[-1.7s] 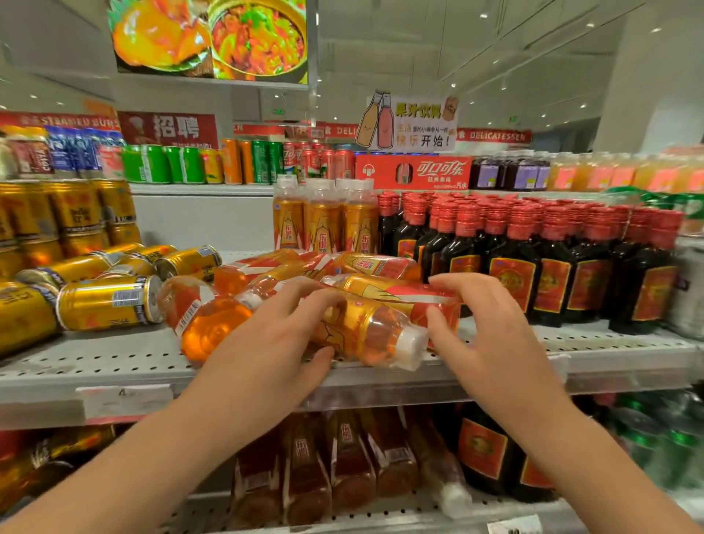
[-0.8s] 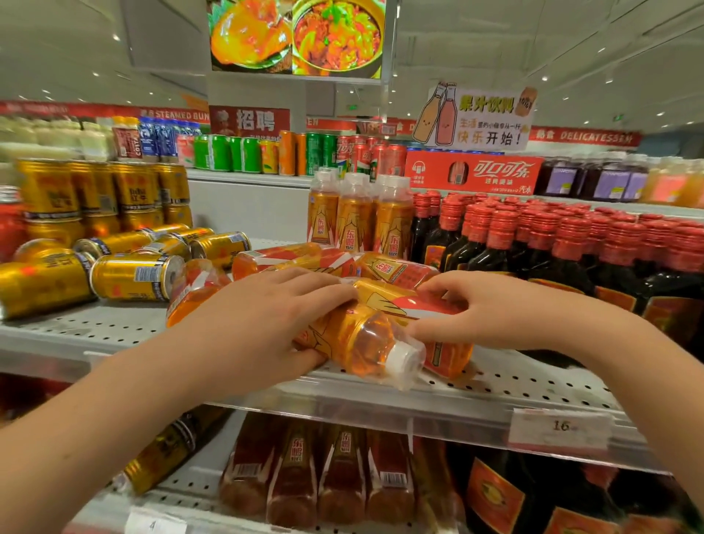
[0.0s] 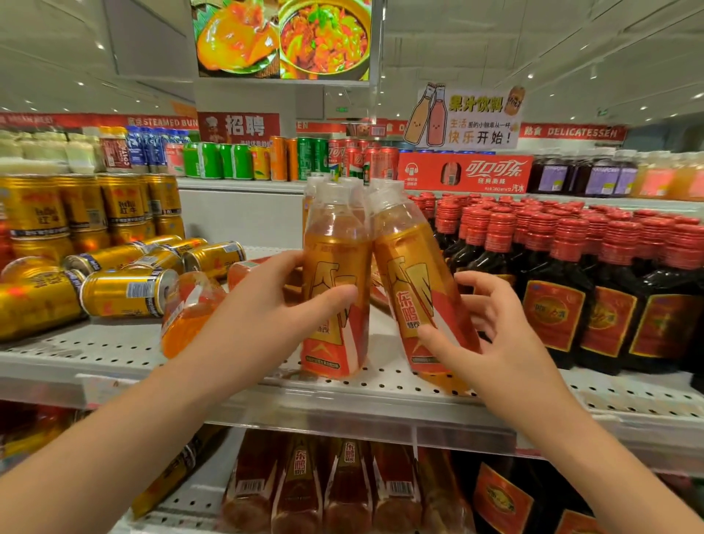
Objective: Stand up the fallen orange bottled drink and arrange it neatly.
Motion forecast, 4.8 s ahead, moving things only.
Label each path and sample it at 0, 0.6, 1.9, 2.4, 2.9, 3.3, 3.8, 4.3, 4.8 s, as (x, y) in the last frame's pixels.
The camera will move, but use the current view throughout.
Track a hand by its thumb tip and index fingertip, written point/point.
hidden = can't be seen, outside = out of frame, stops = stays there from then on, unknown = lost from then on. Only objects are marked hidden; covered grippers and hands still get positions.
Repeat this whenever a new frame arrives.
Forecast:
orange drink bottle: (336, 281) (361, 278) (432, 276) (431, 269) stops
orange drink bottle: (421, 286) (441, 290) (490, 300) (479, 309) stops
orange drink bottle: (191, 314) (191, 314) (191, 314) (191, 314) (191, 314) (190, 318) (208, 324) (191, 308) (187, 256)
orange drink bottle: (295, 286) (295, 286) (295, 286) (295, 286) (295, 286) (295, 286) (267, 288) (248, 250) (266, 249)
left hand: (354, 288)/(340, 259) (367, 304)/(363, 258) (445, 314)/(419, 279) (375, 346)/(382, 344) (275, 365)/(288, 362) (166, 290)/(171, 285) (201, 262)/(201, 264) (195, 273)/(190, 260) (224, 263)/(203, 216)
right hand: (418, 330)/(456, 273) (449, 341)/(475, 279) (489, 384)/(508, 304) (528, 376)/(546, 309) (382, 398)/(368, 376) (298, 319)/(279, 283) (282, 322)/(262, 256) (258, 285)/(270, 237) (284, 231)/(307, 221)

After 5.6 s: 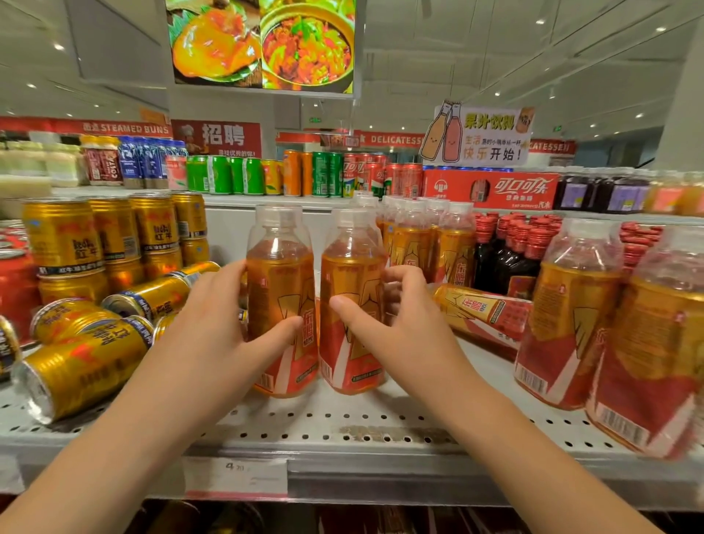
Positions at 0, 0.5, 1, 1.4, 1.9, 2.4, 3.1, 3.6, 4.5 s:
orange drink bottle: (280, 303) (272, 272) (297, 215) (315, 239) (327, 220) stops
orange drink bottle: (353, 301) (371, 298) (409, 259) (393, 260) (400, 263) stops
orange drink bottle: (353, 302) (353, 302) (353, 302) (353, 302) (341, 313) (347, 304) (354, 259) (369, 280) (352, 289)
orange drink bottle: (482, 314) (482, 314) (482, 314) (482, 314) (478, 299) (470, 305) (430, 285) (419, 290) (415, 293)
left hand: (312, 321)/(284, 266) (313, 277)/(282, 253) (322, 228)/(308, 219) (342, 260)/(333, 256) (377, 277)/(339, 292) (369, 295)/(341, 290) (361, 263)/(335, 250) (374, 289)/(362, 272) (363, 311)/(355, 281)
right hand: (335, 298)/(375, 274) (358, 319)/(396, 264) (391, 271)/(432, 238) (387, 279)/(426, 251) (432, 296)/(444, 270) (448, 318)/(460, 287) (409, 274)/(451, 242) (407, 284)/(423, 251) (404, 301)/(439, 268)

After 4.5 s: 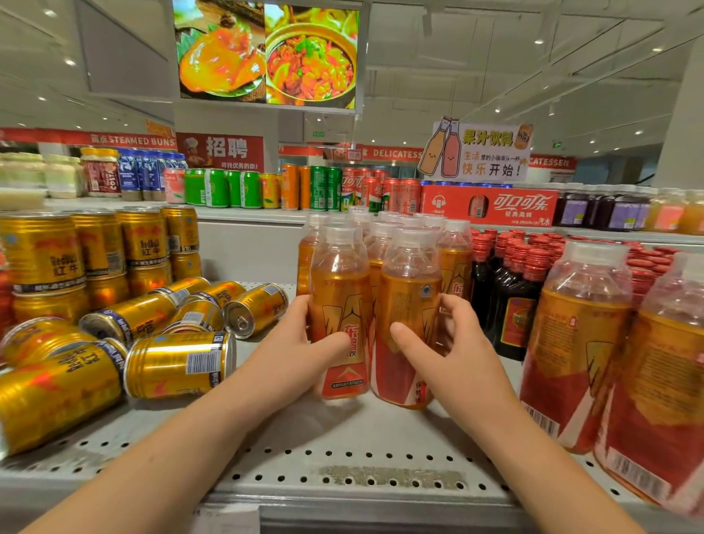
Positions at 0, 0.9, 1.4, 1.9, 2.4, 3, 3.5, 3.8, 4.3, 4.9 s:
orange drink bottle: (309, 253) (309, 253) (329, 242) (344, 234) (358, 234) (358, 234) (356, 257) (359, 263) (396, 284) (406, 286)
orange drink bottle: (378, 259) (378, 259) (381, 241) (399, 267) (423, 266) (423, 266) (421, 284) (419, 285) (449, 282) (457, 284)
orange drink bottle: (340, 312) (297, 314) (297, 314) (297, 314) (272, 309) (243, 300) stops
orange drink bottle: (406, 317) (358, 324) (358, 324) (358, 324) (331, 317) (301, 299) stops
left hand: (350, 336)/(343, 303) (277, 188)/(272, 194) (295, 261)/(309, 237) (323, 225)/(325, 231) (303, 248)/(285, 213) (299, 210)/(293, 173) (369, 263)/(332, 246) (379, 267)/(347, 260) (418, 279)/(384, 267) (425, 281)/(401, 268)
right hand: (393, 326)/(431, 291) (411, 267)/(421, 249) (366, 291)/(386, 259) (411, 251)/(429, 226) (317, 288)/(327, 269) (356, 267)/(382, 240) (402, 307)/(449, 282) (407, 307)/(437, 291) (431, 314)/(469, 300) (433, 319)/(477, 303)

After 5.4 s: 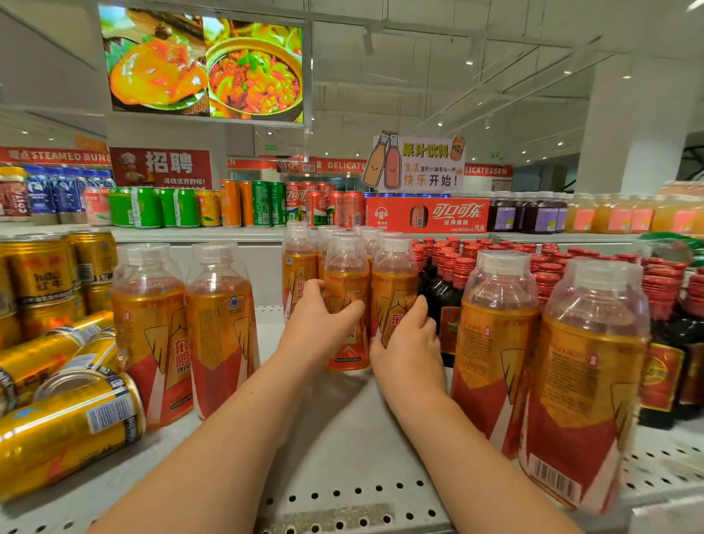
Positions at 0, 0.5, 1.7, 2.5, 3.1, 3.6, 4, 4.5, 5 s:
orange drink bottle: (347, 301) (353, 303) (351, 300) (336, 290) stops
orange drink bottle: (152, 336) (152, 336) (152, 336) (152, 336) (176, 324) (244, 305) (231, 304) (227, 306) (245, 307)
orange drink bottle: (222, 328) (222, 328) (222, 328) (222, 328) (254, 317) (295, 306) (268, 312) (285, 312) (300, 306)
left hand: (362, 298)/(333, 283) (369, 299)/(338, 290) (367, 313)/(338, 282) (104, 220)/(91, 220) (196, 307)/(177, 285) (250, 295)/(248, 265) (237, 294)/(239, 267) (234, 294)/(235, 267) (255, 294)/(258, 265)
right hand: (377, 330)/(428, 291) (388, 336)/(437, 293) (372, 321)/(427, 277) (180, 365)/(251, 306) (225, 339)/(283, 311) (274, 322)/(318, 300) (240, 324)/(299, 318) (256, 322)/(312, 301) (281, 319)/(324, 301)

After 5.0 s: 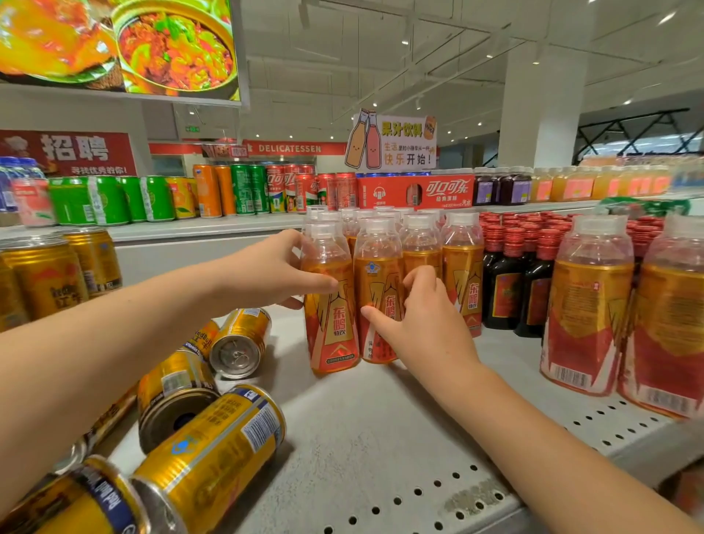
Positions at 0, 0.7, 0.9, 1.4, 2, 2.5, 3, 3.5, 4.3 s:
orange drink bottle: (585, 305) (585, 305) (585, 305) (586, 303) (470, 314) (429, 307) (440, 298) (440, 299) (442, 294)
orange drink bottle: (665, 317) (665, 317) (665, 317) (650, 315) (548, 312) (476, 295) (483, 292) (487, 293) (493, 290)
orange drink bottle: (380, 290) (383, 275) stops
left hand: (340, 282)/(323, 252) (424, 204)/(398, 191) (549, 275)/(519, 247) (649, 313)/(587, 282) (512, 320)/(458, 292) (444, 318)/(423, 293) (476, 314)/(420, 282) (455, 320)/(416, 294) (460, 353)/(413, 323)
right hand: (362, 305)/(404, 282) (464, 299)/(468, 306) (566, 302)/(562, 310) outside/(698, 301) (592, 352)/(572, 295) (486, 331)/(488, 290) (495, 325)/(502, 291) (490, 321)/(503, 290) (536, 331)/(534, 287)

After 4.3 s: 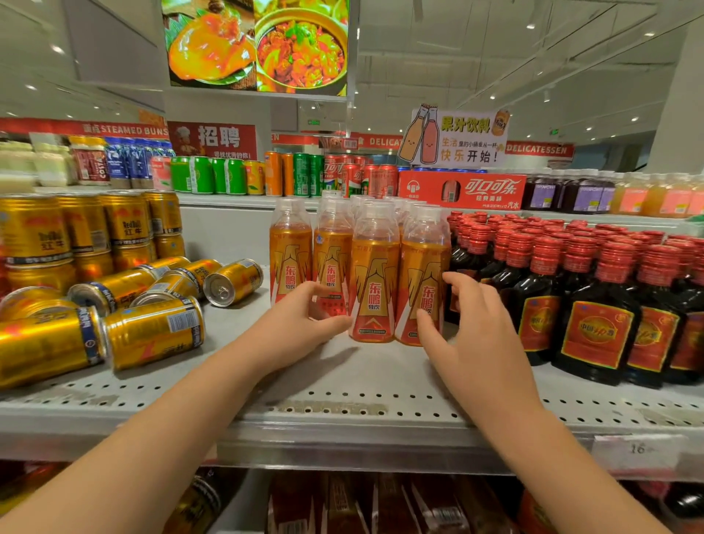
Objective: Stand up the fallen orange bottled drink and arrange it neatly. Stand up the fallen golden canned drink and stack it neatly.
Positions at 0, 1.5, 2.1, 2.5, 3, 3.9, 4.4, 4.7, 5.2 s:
golden Red Bull can: (49, 347) (24, 345) (121, 256) (244, 247) (294, 251) stops
golden Red Bull can: (153, 333) (164, 331) (212, 319) (271, 326) (299, 327) (313, 318) stops
golden Red Bull can: hidden outside outside outside outside outside outside outside (114, 248)
golden Red Bull can: (33, 305) (33, 305) (33, 305) (33, 305) (33, 305) (40, 316) (70, 315) (107, 289) (190, 310)
left hand: (355, 316)/(337, 289) (14, 386)/(39, 308) (113, 244)/(125, 195) (237, 238)/(233, 176) (285, 269)/(291, 234) outside outside outside (42, 218)/(44, 189)
right hand: (421, 312)/(442, 275) (129, 361)/(120, 294) (153, 334)/(191, 286) (228, 319)/(259, 292) (256, 319)/(286, 299) outside/(40, 283) outside/(60, 297) (2, 305)/(120, 280) (124, 329)/(193, 275)

